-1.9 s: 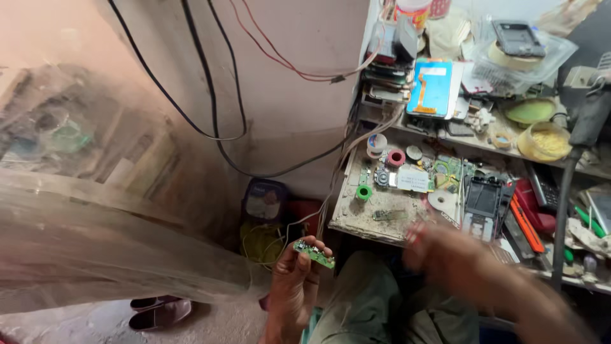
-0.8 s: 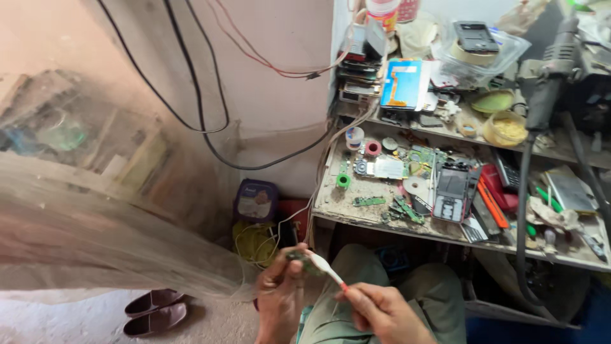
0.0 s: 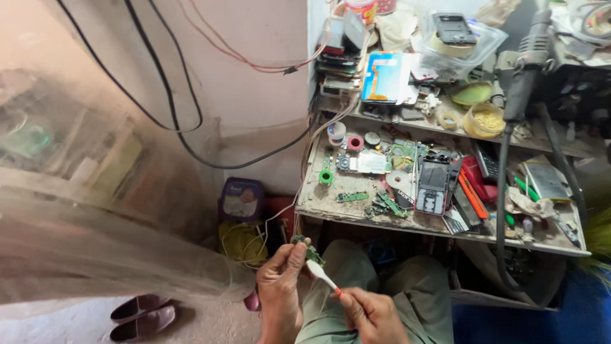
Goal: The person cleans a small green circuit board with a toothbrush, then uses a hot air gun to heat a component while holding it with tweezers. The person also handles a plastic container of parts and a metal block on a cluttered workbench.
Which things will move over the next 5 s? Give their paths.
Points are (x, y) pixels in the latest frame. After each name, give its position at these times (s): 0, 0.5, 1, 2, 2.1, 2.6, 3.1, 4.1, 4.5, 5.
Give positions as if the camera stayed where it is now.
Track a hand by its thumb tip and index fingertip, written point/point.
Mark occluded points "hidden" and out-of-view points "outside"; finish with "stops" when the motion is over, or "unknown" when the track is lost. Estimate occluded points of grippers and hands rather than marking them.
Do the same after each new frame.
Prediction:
small green circuit board: (308, 250) (311, 245) (320, 251) (325, 249) (326, 252) (323, 251) (327, 248) (320, 259) (320, 258) (341, 271)
red and white toothbrush: (332, 285) (341, 274) (344, 282) (346, 284) (350, 287) (353, 288) (351, 272) (348, 290) (348, 295) (366, 275)
left hand: (300, 247)/(307, 244) (309, 251)/(317, 249) (315, 256)/(324, 256) (320, 252)/(326, 251) (322, 257)/(326, 253) (318, 250)/(321, 249) (322, 254)/(330, 251) (318, 269)/(314, 230) (319, 263)/(314, 230) (342, 265)/(341, 259)
right hand: (344, 293)/(335, 295) (352, 287)/(344, 290) (351, 292)/(346, 297) (355, 298)/(349, 303) (356, 300)/(350, 305) (363, 302)/(358, 306) (360, 287)/(356, 289) (358, 302)/(351, 307) (360, 307)/(357, 313) (354, 288)/(356, 289)

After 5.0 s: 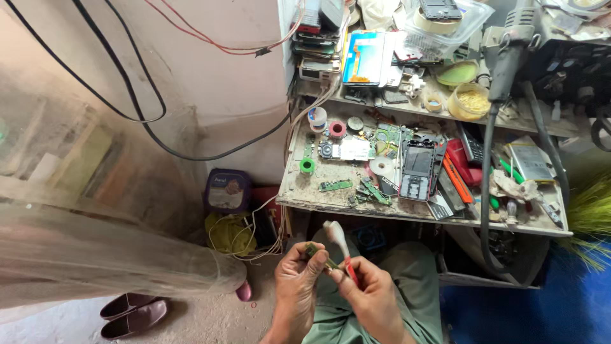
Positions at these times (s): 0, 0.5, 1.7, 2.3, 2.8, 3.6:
small green circuit board: (322, 258) (313, 255) (310, 263) (317, 271) (319, 276) (328, 282)
red and white toothbrush: (347, 260) (352, 268) (351, 272) (350, 281) (337, 286) (364, 280)
left hand: (322, 252)/(322, 246) (299, 258)/(310, 239) (301, 254)/(305, 250) (299, 242)/(314, 232) (300, 242)/(314, 226) (300, 267)/(315, 239)
right hand: (335, 274)/(338, 275) (357, 280)/(343, 283) (338, 286)/(346, 270) (357, 291)/(346, 304) (345, 297)/(339, 312) (344, 296)/(348, 292)

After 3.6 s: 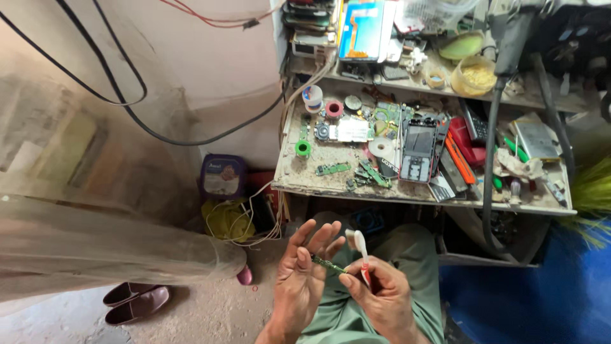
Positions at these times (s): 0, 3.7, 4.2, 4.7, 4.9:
small green circuit board: (328, 265) hidden hidden hidden (263, 254)
red and white toothbrush: (365, 263) (466, 147) stops
clear plastic parts container with blue label: (444, 11) (444, 11) outside outside (408, 148)
black phone housing on masking tape roll: hidden (369, 16) (366, 34) stops
right hand: (344, 279)/(348, 274) (351, 33)/(381, 3) (460, 18)/(460, 5) (475, 34)/outside (452, 193)/(469, 169)

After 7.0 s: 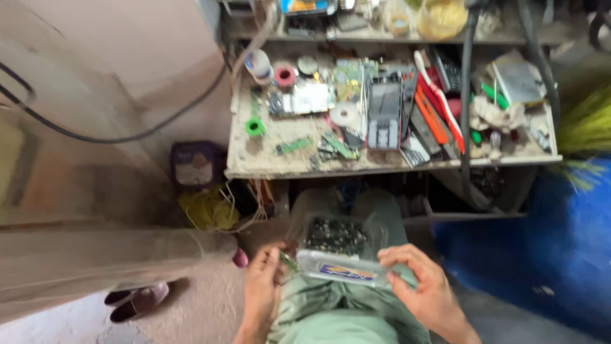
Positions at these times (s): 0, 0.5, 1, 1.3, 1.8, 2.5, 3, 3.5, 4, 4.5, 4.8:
small green circuit board: (289, 261) (341, 256) (340, 259) (340, 259) (340, 259) (340, 259) (340, 259) (340, 259) hidden hidden hidden
small green circuit board: (293, 145) (293, 145) (293, 145) (293, 145) (293, 144) (328, 235) (335, 247) (336, 249) (331, 249) hidden hidden
left hand: (272, 251)/(282, 247) (328, 247)/(327, 239) (269, 208)/(265, 195) (278, 160)/(272, 149) (282, 155)/(273, 149) (312, 238)/(313, 233) (317, 247)/(316, 235) (318, 250)/(317, 235) (310, 244)/(305, 230) (298, 251)/(297, 240) (311, 261)/(299, 239)
right hand: (392, 278)/(389, 266) (397, 322)/(395, 314) (397, 317)/(398, 310) (400, 317)/(397, 308) (400, 315)/(399, 306) (397, 316)/(395, 305) (396, 317)/(396, 306) (396, 318)/(396, 308) (396, 317)/(396, 307) (387, 250)/(389, 233) (377, 239)/(380, 220)

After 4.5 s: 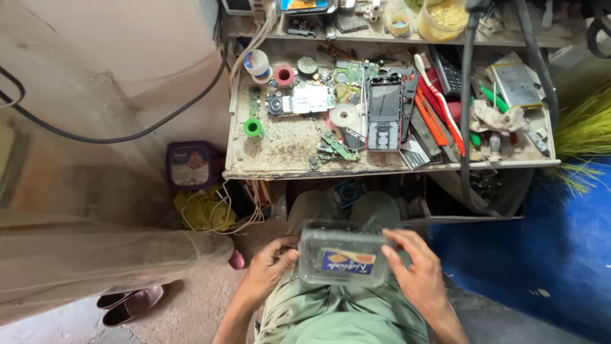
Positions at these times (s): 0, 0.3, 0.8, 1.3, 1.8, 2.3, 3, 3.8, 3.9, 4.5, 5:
clear plastic parts container with blue label: (344, 256) (341, 254) (348, 277) (374, 220) outside outside stops
small green circuit board: (339, 146) (339, 146) (339, 146) (339, 146) (339, 146) (339, 146) (334, 149) (308, 244) (308, 244) (304, 245) (259, 219)
left hand: (298, 253)/(296, 242) (310, 263)/(298, 241) (311, 267)/(303, 239) (267, 232)/(278, 209) unknown
right hand: (386, 251)/(388, 235) (376, 241)/(379, 222) (381, 261)/(372, 251) (433, 225)/(413, 205) outside outside (342, 162)/(352, 158) (324, 256)/(323, 246) (320, 255)/(324, 244) (316, 258)/(319, 248) (477, 157)/(489, 149)

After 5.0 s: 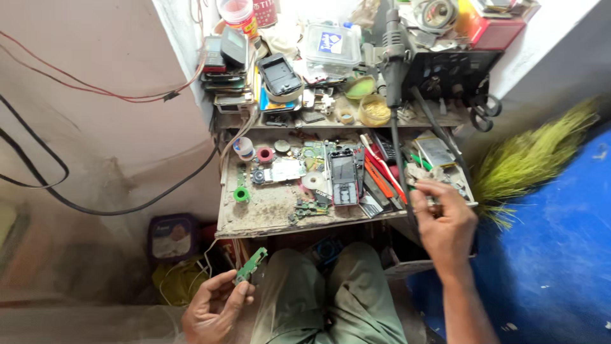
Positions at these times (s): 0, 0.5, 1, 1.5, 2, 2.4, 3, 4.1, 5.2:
small green circuit board: (251, 265) (253, 266) (255, 270) (254, 274) (253, 276) (255, 276) (257, 274) (257, 278) (258, 240)
gray rectangular metal block: (376, 190) (376, 190) (376, 190) (376, 190) (376, 190) (377, 180) (388, 184) (391, 177) (280, 213)
orange utility knife: (380, 181) (380, 181) (380, 181) (380, 181) (380, 181) (380, 181) (378, 176) (367, 186) (367, 186)
black and red keypad phone casing: (344, 178) (344, 178) (344, 178) (354, 169) (346, 171) stops
left hand: (242, 286)/(235, 272) (243, 286)/(236, 275) (247, 288)/(238, 278) (245, 295)/(237, 282) (243, 295)/(235, 285) (245, 294)/(239, 283) (245, 293)/(240, 282) (246, 299)/(241, 286) (253, 252)/(247, 241)
right hand: (412, 193)/(418, 187) (422, 194)/(424, 186) (380, 186)/(391, 175) (359, 178)/(369, 160) (384, 189)/(388, 181) (377, 194)/(390, 182) (377, 187)/(387, 177) (384, 189)/(397, 167) (289, 227)/(298, 203)

